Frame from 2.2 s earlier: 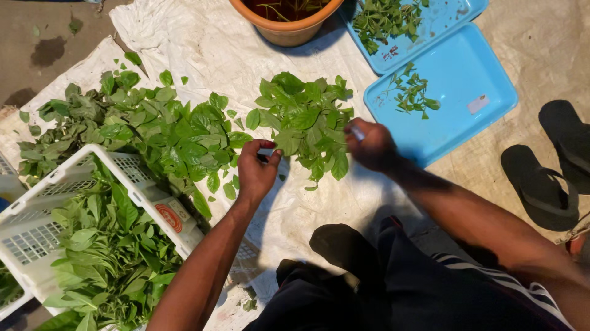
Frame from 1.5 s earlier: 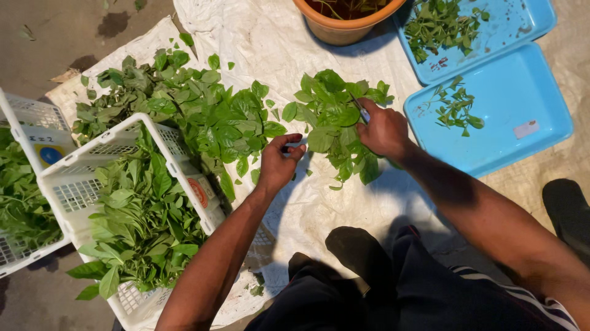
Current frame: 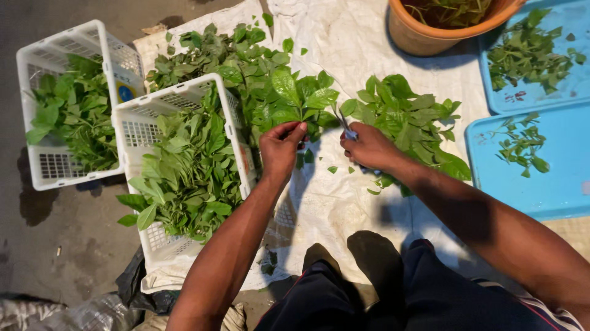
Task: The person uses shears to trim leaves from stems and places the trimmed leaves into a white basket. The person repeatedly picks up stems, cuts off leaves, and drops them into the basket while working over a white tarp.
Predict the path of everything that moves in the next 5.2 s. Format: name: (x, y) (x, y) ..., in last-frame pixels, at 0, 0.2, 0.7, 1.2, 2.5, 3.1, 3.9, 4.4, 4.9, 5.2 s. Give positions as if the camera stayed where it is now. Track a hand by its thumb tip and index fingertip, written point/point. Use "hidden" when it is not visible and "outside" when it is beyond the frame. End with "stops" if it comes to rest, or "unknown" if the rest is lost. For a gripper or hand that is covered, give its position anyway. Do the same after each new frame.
blue-handled shears: (348, 131) (333, 136) (314, 122) (302, 123) (277, 120) (308, 114) (373, 90) (357, 95) (324, 132) (301, 147)
sprig with glossy green leaves: (301, 97) (298, 95) (292, 94) (272, 91) (254, 123) (287, 130) hidden hidden hidden hidden
sprig with a long pale leaf: hidden hidden hidden hidden hidden hidden hidden (301, 99) (281, 116) (250, 111)
left hand: (304, 126)/(304, 123) (298, 122)/(296, 118) (290, 121)/(286, 118) (272, 118)/(268, 117) (249, 133)/(249, 128) (274, 131)/(274, 126) (314, 125)/(313, 119) (308, 143)/(309, 138) (292, 140)/(294, 134) (265, 138)/(264, 135)
right hand: (340, 141)/(344, 141) (327, 144)/(334, 145) (304, 129)/(313, 131) (293, 134)/(296, 134) (281, 130)/(275, 120) (295, 123)/(297, 127) (360, 94)/(367, 92) (338, 105)/(340, 97) (305, 141)/(308, 133) (291, 154)/(293, 153)

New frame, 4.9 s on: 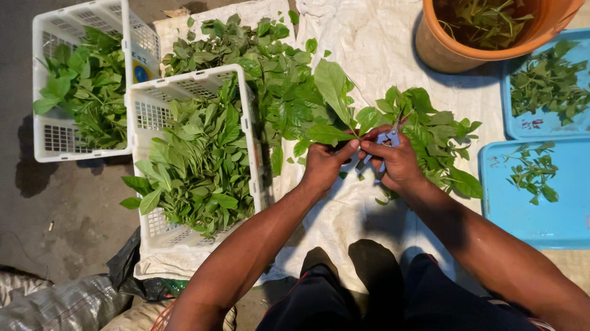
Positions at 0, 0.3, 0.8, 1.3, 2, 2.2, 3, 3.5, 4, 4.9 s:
blue-handled shears: (390, 138) (360, 151) (339, 126) (323, 105) (320, 120) (322, 124) (388, 112) (404, 96) (455, 88) (335, 125)
sprig with a long pale leaf: (345, 115) (311, 106) (309, 94) (306, 98) (301, 113) (301, 122) hidden hidden hidden hidden
sprig with broad green leaves: hidden hidden hidden hidden hidden hidden hidden hidden (406, 122) (289, 102)
left hand: (356, 142)/(355, 136) (323, 137)/(321, 133) (309, 128)/(310, 124) (304, 130)/(306, 126) (295, 130)/(305, 133) (295, 131)/(305, 134) (334, 126)/(335, 120) (338, 131)/(339, 124) (328, 145)/(328, 139) (294, 120)/(296, 120)
right hand: (366, 145)/(371, 137) (348, 157)/(348, 156) (335, 139)/(342, 136) (326, 119)/(321, 108) (322, 128)/(321, 120) (325, 128)/(332, 123) (372, 111)/(370, 111) (411, 103)/(406, 96) (443, 103)/(445, 92) (312, 128)/(319, 121)

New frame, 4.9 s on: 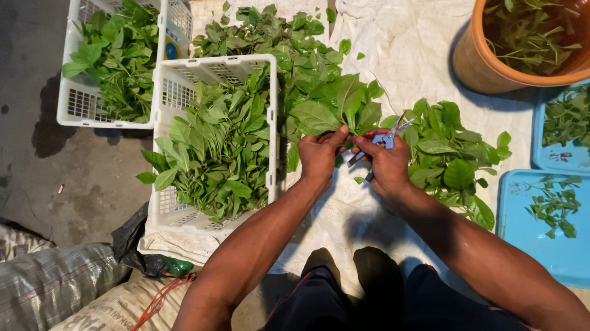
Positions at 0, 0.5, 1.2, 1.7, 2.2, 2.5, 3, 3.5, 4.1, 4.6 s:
blue-handled shears: (384, 140) (376, 126) (341, 111) (334, 99) (332, 87) (338, 96) (341, 94) (347, 100) (459, 79) (471, 70)
sprig with broad green leaves: (341, 110) (342, 100) (314, 93) (306, 83) (302, 82) (306, 85) (302, 89) (328, 110) (446, 36) hidden
pile of loose green leaves: (309, 66) (309, 66) (309, 66) (309, 66) (309, 66) (309, 66) (309, 66) (309, 66) (309, 66) (312, 38)
left hand: (344, 129)/(345, 129) (341, 127)/(340, 121) (317, 113)/(312, 109) (309, 104)/(307, 102) (311, 106)/(309, 105) (304, 108)/(304, 104) (310, 113)/(312, 110) (319, 120)/(321, 116) (370, 124)/(371, 113) (342, 74)/(365, 64)
right hand: (360, 139)/(368, 134) (353, 128)/(360, 121) (339, 118)/(346, 118) (331, 103)/(338, 103) (324, 91)/(334, 92) (338, 110)/(340, 103) (345, 102)/(341, 96) (340, 116)/(340, 110) (440, 72)/(436, 69) (453, 65)/(452, 63)

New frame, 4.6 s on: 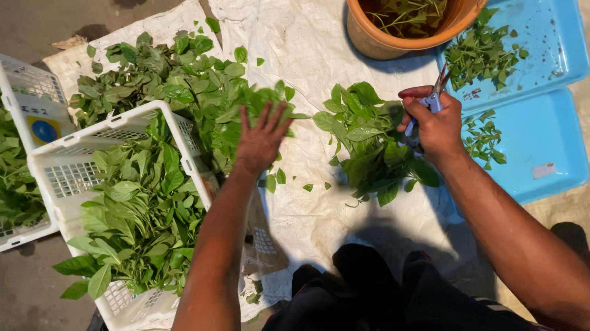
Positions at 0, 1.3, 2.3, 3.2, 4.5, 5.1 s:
blue-handled shears: (431, 101) outside outside (517, 134) (472, 78) (471, 90)
pile of loose green leaves: (217, 103) (284, 30) stops
sprig with large spreading leaves: hidden outside outside (382, 195) (458, 70) (415, 89)
left hand: (273, 135)/(295, 113) outside/(423, 330) outside (385, 224)/(382, 219) (446, 94)/(455, 82) (423, 111)/(419, 102)
right hand: (406, 100)/(403, 96) outside outside (490, 152)/(485, 144) (475, 88)/(474, 83) (476, 101)/(471, 95)

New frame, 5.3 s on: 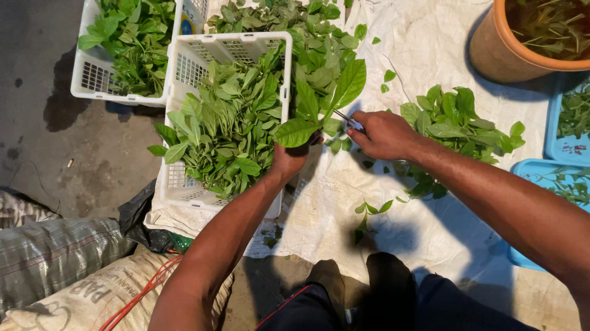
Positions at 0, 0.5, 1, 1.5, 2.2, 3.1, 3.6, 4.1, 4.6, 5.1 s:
blue-handled shears: (354, 124) (358, 122) (358, 121) (366, 112) (534, 73) (382, 121) (371, 121) (363, 133) (366, 116) (371, 118)
sprig with large spreading leaves: (323, 110) (310, 116) (321, 105) (337, 125) (491, 69) hidden hidden hidden hidden hidden
small green sprig: hidden hidden hidden (336, 140) (376, 132) (346, 114) (335, 118) (336, 121) (340, 115) (342, 126)
left hand: (312, 128)/(316, 120) (314, 136)/(316, 130) (313, 136)/(320, 131) (321, 140)/(328, 136) (369, 141)/(359, 148) (336, 128)/(333, 125) (321, 132)/(320, 129) (324, 131)/(322, 129) (334, 130)/(334, 128) (343, 131)/(344, 131)
right hand: (350, 134)/(354, 127) (354, 132)/(363, 127) (356, 131)/(362, 127) (358, 129)/(356, 120) (519, 64)/(512, 63) (380, 129)/(386, 124) (364, 130)/(375, 126) (365, 141)/(366, 132) (371, 124)/(372, 117) (355, 131)/(352, 129)

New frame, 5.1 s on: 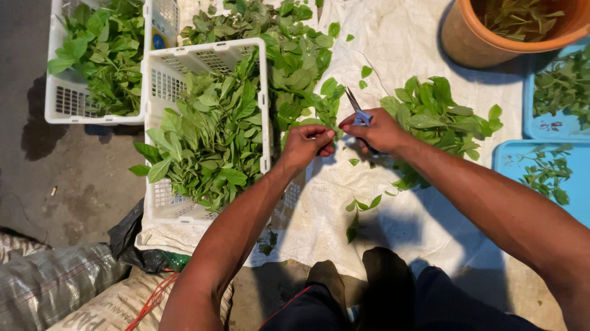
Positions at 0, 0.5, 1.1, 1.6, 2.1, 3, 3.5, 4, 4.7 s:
blue-handled shears: (360, 117) (372, 127) (363, 112) (346, 129) (355, 119) (444, 124) (431, 110) (387, 125) (414, 119)
small green sprig: (332, 127) (345, 129) (337, 125) (330, 117) (339, 121) hidden hidden hidden hidden
branched sprig with small leaves: hidden hidden hidden hidden hidden hidden (405, 96) (354, 110) (334, 129)
left hand: (333, 133)/(334, 132) (341, 143)/(341, 126) (333, 135)/(333, 125) (328, 126)/(329, 116) (333, 133)/(334, 124) (347, 157)/(346, 154) (365, 141)/(366, 134) (354, 134)/(354, 130) (333, 146)/(335, 145)
right hand: (345, 131)/(342, 129) (353, 141)/(354, 142) (348, 117)/(345, 126) (335, 134)/(348, 140) (341, 125)/(341, 126) (436, 139)/(448, 131) (406, 117)/(407, 118) (362, 135)/(362, 137) (391, 121)/(393, 123)

